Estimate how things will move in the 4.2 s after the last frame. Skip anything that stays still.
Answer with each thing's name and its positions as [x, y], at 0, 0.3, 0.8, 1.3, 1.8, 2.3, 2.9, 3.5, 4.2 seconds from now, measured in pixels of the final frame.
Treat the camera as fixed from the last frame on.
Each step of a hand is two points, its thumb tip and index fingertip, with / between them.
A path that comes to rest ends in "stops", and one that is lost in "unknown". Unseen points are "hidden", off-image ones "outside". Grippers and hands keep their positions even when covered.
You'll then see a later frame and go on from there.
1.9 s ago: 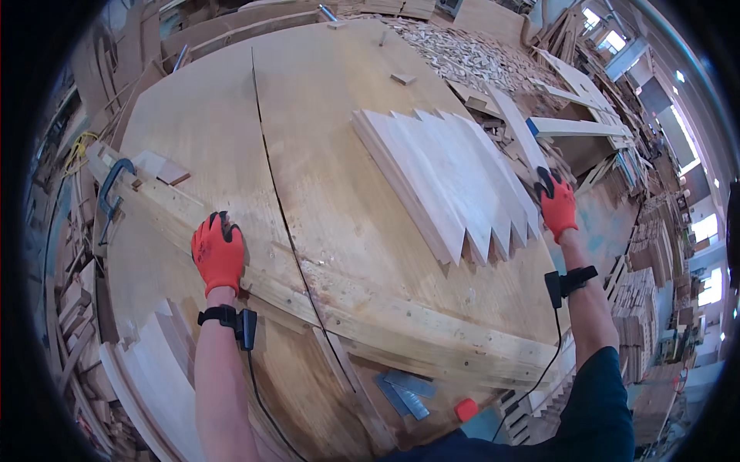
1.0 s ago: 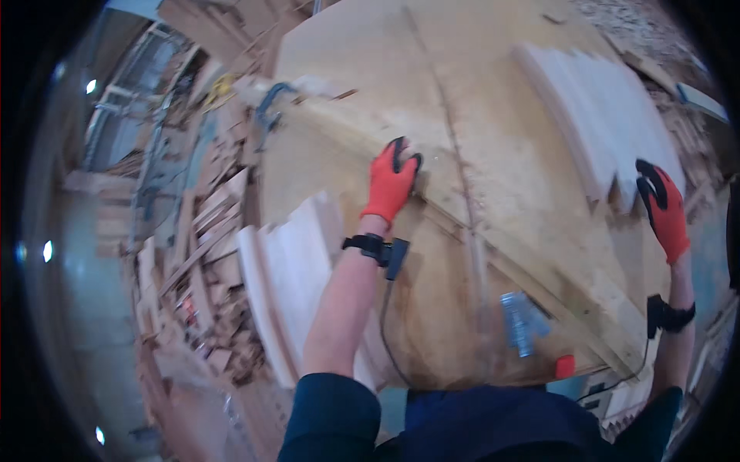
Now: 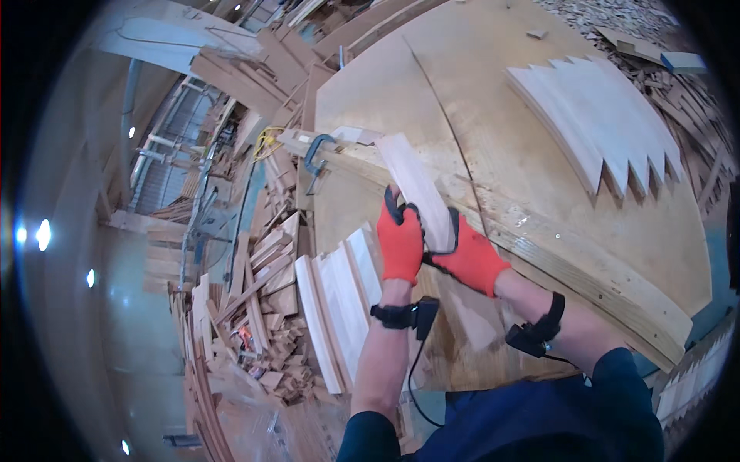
pale wooden plank with angled end: [437, 225] [522, 185] [512, 180] [506, 180] [504, 182] [509, 184] [509, 188] [512, 197] [506, 181]
left hand: [407, 211]/[395, 191] [423, 207]/[404, 195] [420, 219]/[403, 211] [416, 209]/[397, 203] [417, 201]/[400, 195] [423, 200]/[407, 193] [424, 204]/[408, 196] [418, 213]/[402, 205] [414, 220]/[396, 207]
right hand: [432, 256]/[449, 210] [517, 198]/[520, 162] [522, 200]/[518, 180] [515, 194]/[516, 177] [507, 201]/[514, 181] [509, 195]/[516, 176] [504, 197]/[512, 178] [502, 206]/[514, 185] [500, 196]/[511, 175]

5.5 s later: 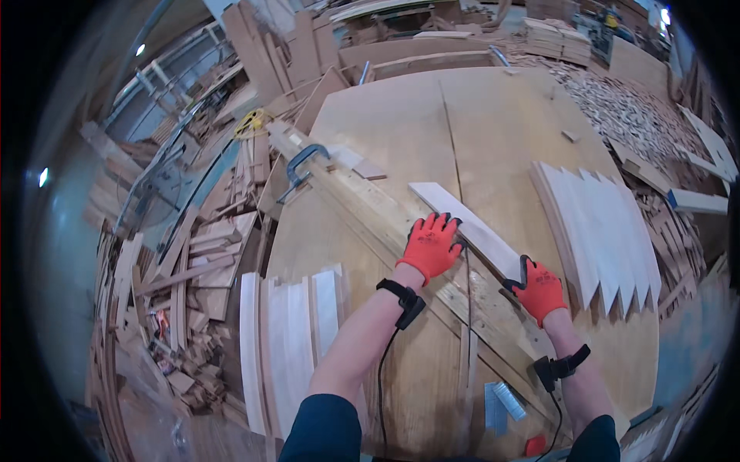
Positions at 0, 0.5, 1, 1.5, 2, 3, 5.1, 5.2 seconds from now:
pale wooden plank with angled end: [476, 233] [437, 218] [435, 212] [431, 189] [420, 154] [420, 154] [420, 154] [421, 213]
left hand: [460, 247]/[456, 220] [434, 233]/[428, 215] [427, 222]/[418, 206] [424, 197]/[415, 184] [418, 162]/[412, 154] [408, 141]/[404, 135] [420, 232]/[413, 222] [420, 233]/[413, 222]
right hand: [510, 287]/[528, 259] [492, 266]/[487, 246] [486, 262]/[486, 243] [496, 274]/[500, 256] [481, 215]/[488, 209] [464, 173]/[473, 174] [459, 229]/[467, 202] [440, 239]/[447, 212]

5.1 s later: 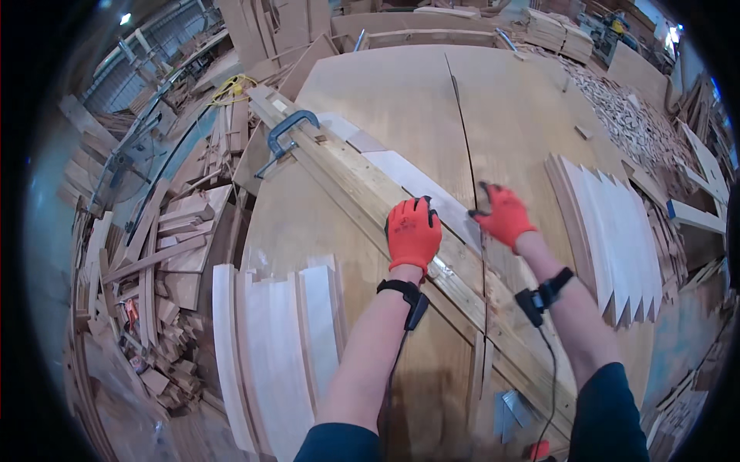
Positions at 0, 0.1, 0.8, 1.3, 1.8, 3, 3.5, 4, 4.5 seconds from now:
pale wooden plank with angled end: [428, 194] [424, 190] [474, 213] [603, 225] [586, 230] stops
left hand: [432, 214]/[424, 201] [432, 214]/[423, 200] [426, 215]/[417, 197] [423, 215]/[414, 198] [445, 267]/[438, 244] [427, 460]/[422, 449] [402, 457]/[393, 448] outside outside
right hand: [477, 214]/[487, 182] [453, 223]/[462, 192] [490, 248]/[495, 221] [586, 284]/[604, 258] [583, 277]/[601, 249] outside [577, 424]/[572, 423] [565, 400]/[560, 399] [571, 402]/[571, 403]

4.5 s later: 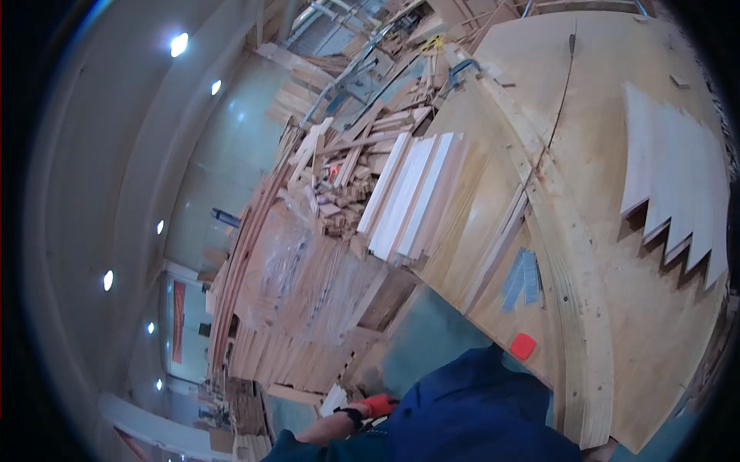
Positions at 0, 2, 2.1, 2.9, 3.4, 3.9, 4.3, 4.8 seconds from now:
left hand: [399, 408]/[399, 405] [383, 330]/[386, 330] [364, 313]/[367, 312] [309, 280]/[311, 271] [318, 259]/[318, 249] [305, 247]/[302, 238] [293, 270]/[287, 265] [295, 275]/[290, 269]
right hand: [607, 429]/[607, 433] [330, 314]/[336, 315] [321, 298]/[324, 303] [306, 267]/[310, 270] [305, 274]/[308, 272] [311, 272]/[307, 268] stops

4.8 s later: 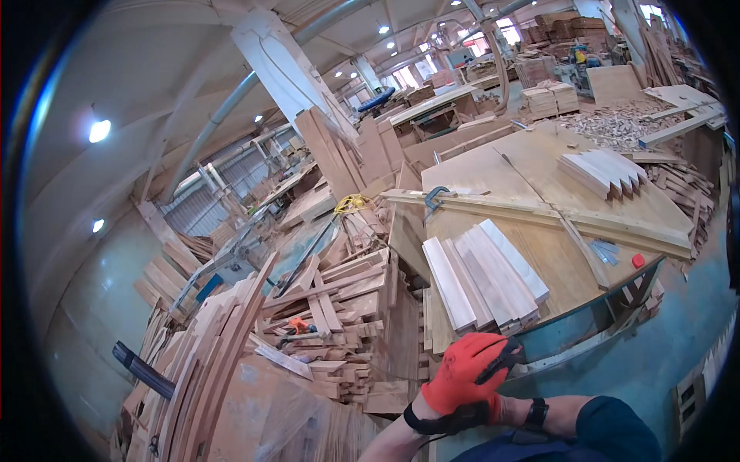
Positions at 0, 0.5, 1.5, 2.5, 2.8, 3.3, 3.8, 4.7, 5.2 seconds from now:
left hand: [498, 366]/[509, 343] [455, 315]/[456, 300] [463, 354]/[462, 334] [467, 398]/[470, 396] [466, 401]/[469, 402] [439, 353]/[445, 355] [377, 361]/[407, 335] [535, 438]/[550, 425] [538, 441]/[551, 419]
right hand: [447, 412]/[433, 396] [451, 389]/[429, 393] [460, 390]/[445, 407] [446, 420]/[441, 395] [448, 416]/[446, 397] [457, 386]/[450, 370] [442, 413]/[431, 418] [466, 424]/[456, 431] [480, 430]/[454, 430]

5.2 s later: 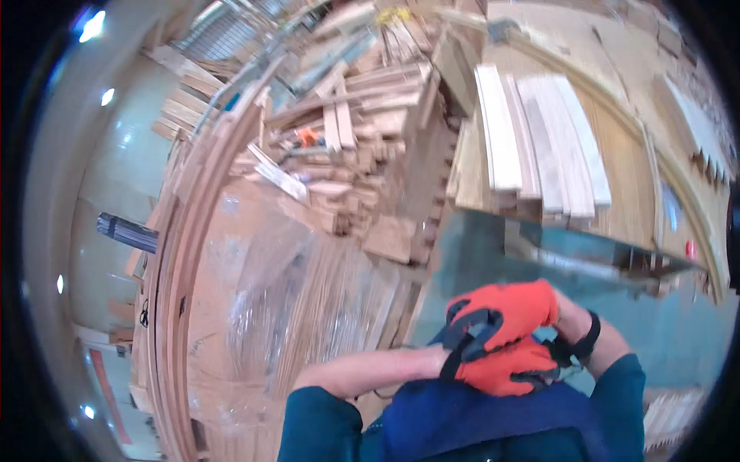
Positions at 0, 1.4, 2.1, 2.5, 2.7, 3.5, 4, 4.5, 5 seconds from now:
black wrist camera with strap: hidden [438, 335] [480, 328] [510, 293] [501, 274] [451, 286] [542, 200] [540, 128] [607, 162]
left hand: [526, 397]/[551, 380] [428, 227]/[433, 160] [489, 258]/[517, 222] [472, 266]/[479, 232] [461, 281]/[458, 235] [435, 309]/[441, 274] [507, 224]/[525, 180] [519, 151]/[525, 116] [588, 164]/[602, 136]
right hand: [478, 360]/[447, 342] [442, 315]/[422, 302] [465, 332]/[455, 316] [501, 290]/[492, 274] [508, 263]/[495, 243] [589, 256]/[578, 259] [573, 189]/[560, 181] [624, 287]/[615, 286] [670, 231]/[661, 228]

